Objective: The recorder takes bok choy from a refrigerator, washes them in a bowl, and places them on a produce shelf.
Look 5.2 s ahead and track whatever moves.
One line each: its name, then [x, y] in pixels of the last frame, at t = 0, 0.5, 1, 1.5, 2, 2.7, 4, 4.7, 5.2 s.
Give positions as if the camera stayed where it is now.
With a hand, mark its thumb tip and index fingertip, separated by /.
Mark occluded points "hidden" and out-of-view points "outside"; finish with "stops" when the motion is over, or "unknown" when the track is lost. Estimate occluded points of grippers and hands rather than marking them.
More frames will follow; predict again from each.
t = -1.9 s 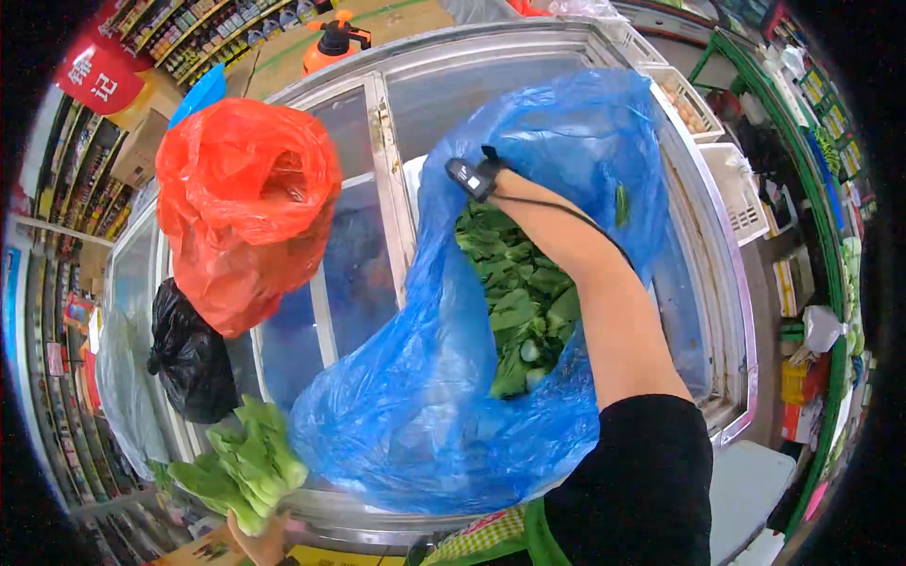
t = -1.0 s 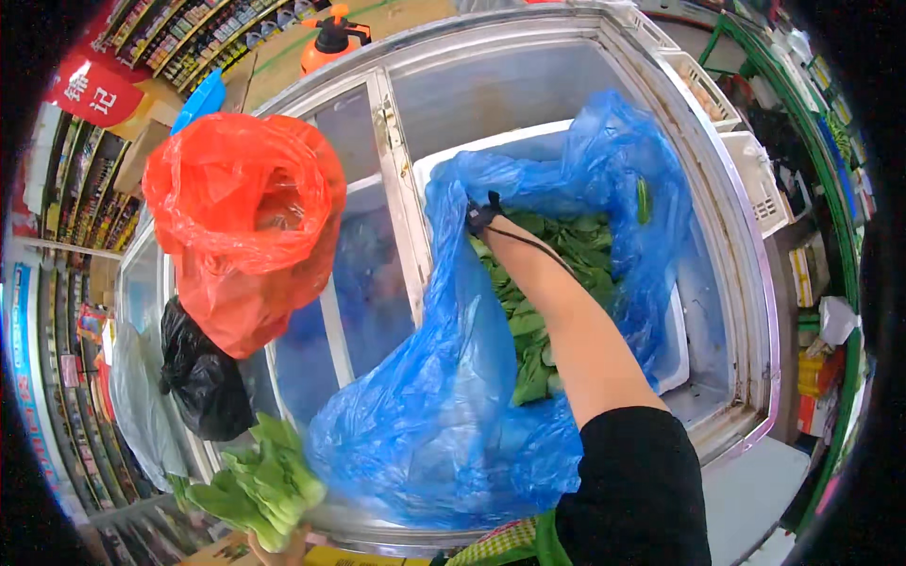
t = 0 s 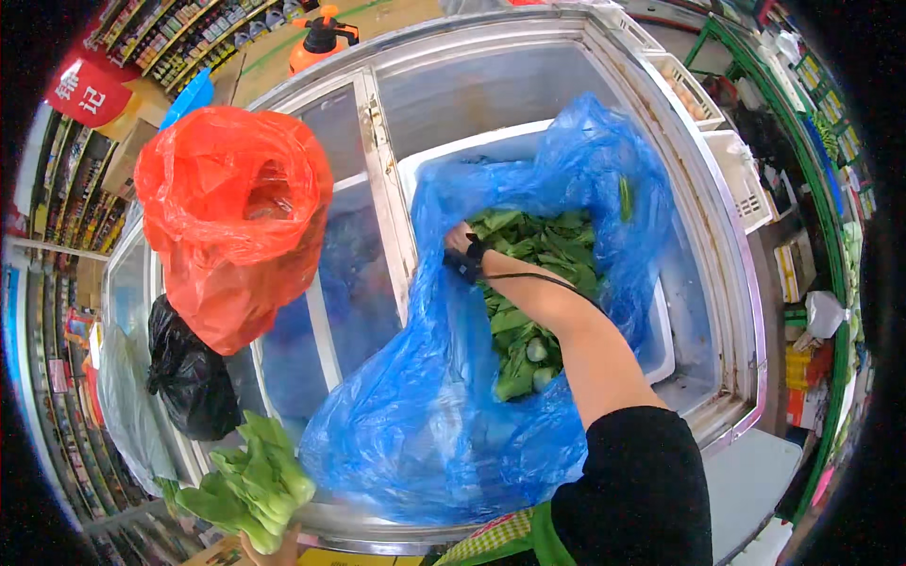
bunch of bok choy: [252, 485] [253, 486] [253, 487] [254, 481] [259, 471] [238, 491] [240, 493] [239, 487] [236, 499]
single bok choy head: hidden hidden [508, 227] [562, 269] [414, 420] [221, 489] [249, 480] [250, 471] [238, 491]
left hand: [242, 532]/[251, 512] [239, 531]/[247, 514] [238, 531]/[246, 513] [276, 527]/[250, 513] [298, 512]/[252, 497] [244, 514]/[249, 493] [236, 510]/[253, 487] [228, 495]/[248, 473] [223, 506]/[243, 482]
right hand: [455, 257]/[459, 257] [451, 264]/[455, 263] [453, 276]/[456, 275] [538, 297]/[514, 269] [480, 434]/[425, 410] [273, 517]/[265, 534] [250, 496]/[261, 468] [239, 480]/[258, 462] [223, 496]/[241, 488]

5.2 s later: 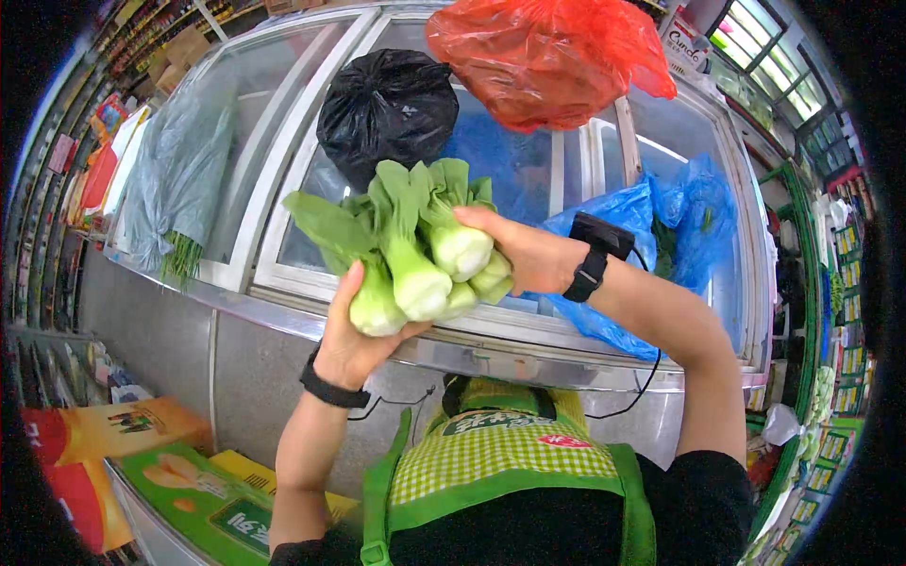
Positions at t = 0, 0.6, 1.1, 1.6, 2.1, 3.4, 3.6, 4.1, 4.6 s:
bunch of bok choy: [399, 252] [608, 376] [748, 439] [788, 427] [802, 437] [775, 530] [768, 542] outside outside
single bok choy head: [456, 224] [689, 381] [748, 463] [782, 452] [797, 459] [767, 542] [759, 554] outside outside
left hand: [350, 261]/[399, 247] [488, 463]/[522, 393] [734, 446]/[728, 431] [786, 419]/[777, 421] [804, 424]/[797, 427] [781, 523]/[773, 526] [775, 536]/[767, 539] outside outside
right hand: [455, 210]/[421, 239] [702, 432]/[674, 324] [753, 480]/[746, 444] [787, 458]/[779, 442] [802, 460]/[794, 452] [771, 541]/[764, 541] [762, 553]/[755, 553] outside unknown

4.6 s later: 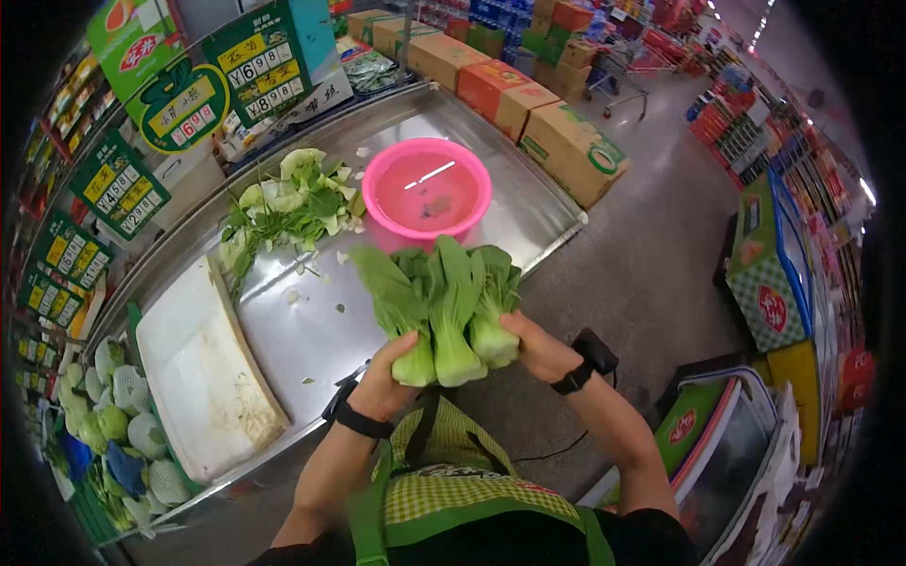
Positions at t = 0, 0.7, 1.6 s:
bunch of bok choy: [439, 314] [435, 180] [446, 199]
single bok choy head: [493, 308] [464, 161] [437, 181]
left hand: [412, 333]/[435, 322] [427, 193]/[437, 191] unknown
right hand: [502, 312]/[480, 300] [470, 157]/[459, 173] [420, 171]/[442, 189]

